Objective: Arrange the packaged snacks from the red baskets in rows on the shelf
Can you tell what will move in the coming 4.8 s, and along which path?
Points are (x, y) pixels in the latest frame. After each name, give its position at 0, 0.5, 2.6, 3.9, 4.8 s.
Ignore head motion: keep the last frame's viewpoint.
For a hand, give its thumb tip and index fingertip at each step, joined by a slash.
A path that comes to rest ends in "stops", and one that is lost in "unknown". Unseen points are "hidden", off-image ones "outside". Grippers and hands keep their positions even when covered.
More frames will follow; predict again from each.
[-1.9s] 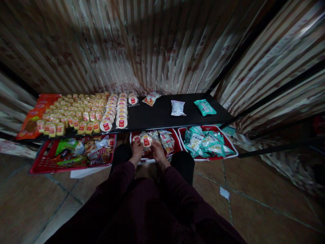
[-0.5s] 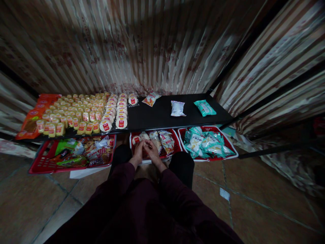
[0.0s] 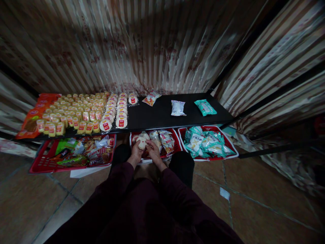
round white cake packet with red label: (142, 144) (145, 142) (142, 132) (138, 113) (136, 106)
left hand: (140, 141)/(142, 140) (144, 143)/(144, 141) (139, 135)/(138, 134) (136, 118)/(135, 114) (136, 111)/(135, 107)
right hand: (147, 145)/(146, 143) (145, 144)/(144, 140) (148, 134)/(148, 132) (143, 116)/(143, 115) (141, 109)/(141, 108)

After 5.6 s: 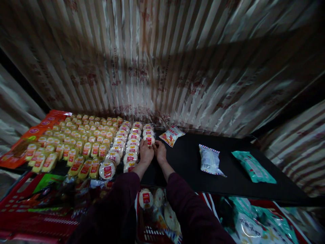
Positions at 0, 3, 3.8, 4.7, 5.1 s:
round white cake packet with red label: hidden (171, 216) (171, 216) (169, 216) (166, 220)
left hand: (148, 147)/(148, 140) (157, 232)/(160, 222) outside/(154, 242) outside (150, 238)/(152, 240)
right hand: (154, 145)/(153, 142) (155, 222)/(151, 222) (156, 232)/(153, 231) (164, 232)/(159, 222) (180, 230)/(176, 216)

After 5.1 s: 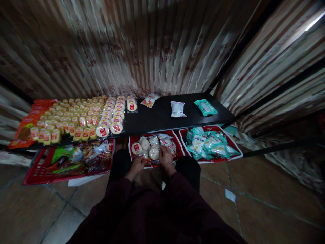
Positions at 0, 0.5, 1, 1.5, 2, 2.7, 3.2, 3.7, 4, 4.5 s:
round white cake packet with red label: (154, 153) (149, 155) (146, 156) (146, 157) (147, 155) (147, 153) (147, 153) (147, 154) (147, 153) (146, 156)
left hand: (144, 161)/(146, 163) (147, 161)/(147, 154) (146, 157)/(145, 153) (145, 160)/(146, 153) (147, 159)/(147, 155) (145, 157)/(141, 151) (145, 156)/(142, 153) unknown
right hand: (161, 152)/(159, 148) (155, 153)/(153, 149) (156, 153)/(155, 151) (150, 159)/(147, 152) (151, 156)/(149, 151) (154, 155)/(153, 153) (152, 154)/(152, 152) (153, 154)/(152, 152) (154, 154)/(152, 151) (150, 158)/(147, 158)

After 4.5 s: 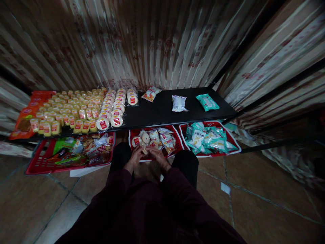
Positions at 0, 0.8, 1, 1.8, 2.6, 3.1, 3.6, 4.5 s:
round white cake packet with red label: (145, 149) (144, 149) (145, 148) (150, 147) (148, 146) (150, 143) (148, 140) (142, 129)
left hand: (144, 147)/(143, 145) (140, 146)/(142, 143) (141, 146)/(143, 144) (146, 151)/(146, 147) (147, 150)/(145, 146) (146, 149)/(145, 144) (145, 146)/(144, 140) (139, 136)/(137, 129)
right hand: (150, 151)/(147, 150) (149, 150)/(147, 147) (148, 151)/(147, 146) (153, 146)/(150, 144) (153, 148)/(153, 142) (155, 147)/(155, 141) (154, 144)/(155, 140) (149, 133)/(149, 128)

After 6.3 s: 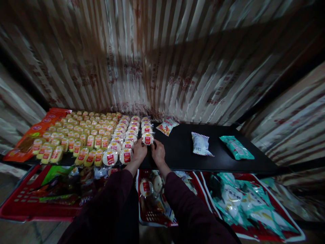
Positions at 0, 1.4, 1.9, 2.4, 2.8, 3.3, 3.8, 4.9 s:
round white cake packet with red label: (148, 139) (146, 135) (145, 133) (145, 133) (144, 135) (144, 135) stops
right hand: (153, 145)/(152, 140) (156, 128)/(154, 127) (153, 127)/(150, 128) (153, 125)/(151, 125) (153, 120)/(150, 122) (153, 121)/(150, 122) (165, 142)/(159, 139) (158, 201)/(156, 194)

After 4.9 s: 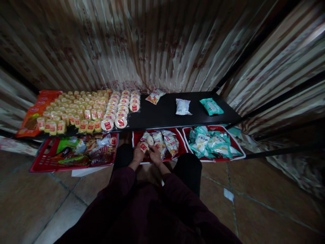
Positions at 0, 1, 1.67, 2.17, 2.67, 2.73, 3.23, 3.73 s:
round white cake packet with red label: (144, 146) (149, 153) (150, 147) stops
left hand: (142, 150)/(142, 142) (145, 153)/(144, 150) (145, 148)/(142, 150) (148, 151)/(146, 152) (149, 151)/(147, 152) (149, 151)/(147, 152) (148, 151)/(146, 151) (150, 153)/(147, 149)
right hand: (150, 150)/(149, 147) (157, 149)/(156, 147) (159, 149)/(159, 145) (156, 150)/(157, 143) (156, 151)/(157, 143) (156, 151)/(158, 143) (156, 151)/(157, 144) (155, 151)/(154, 144)

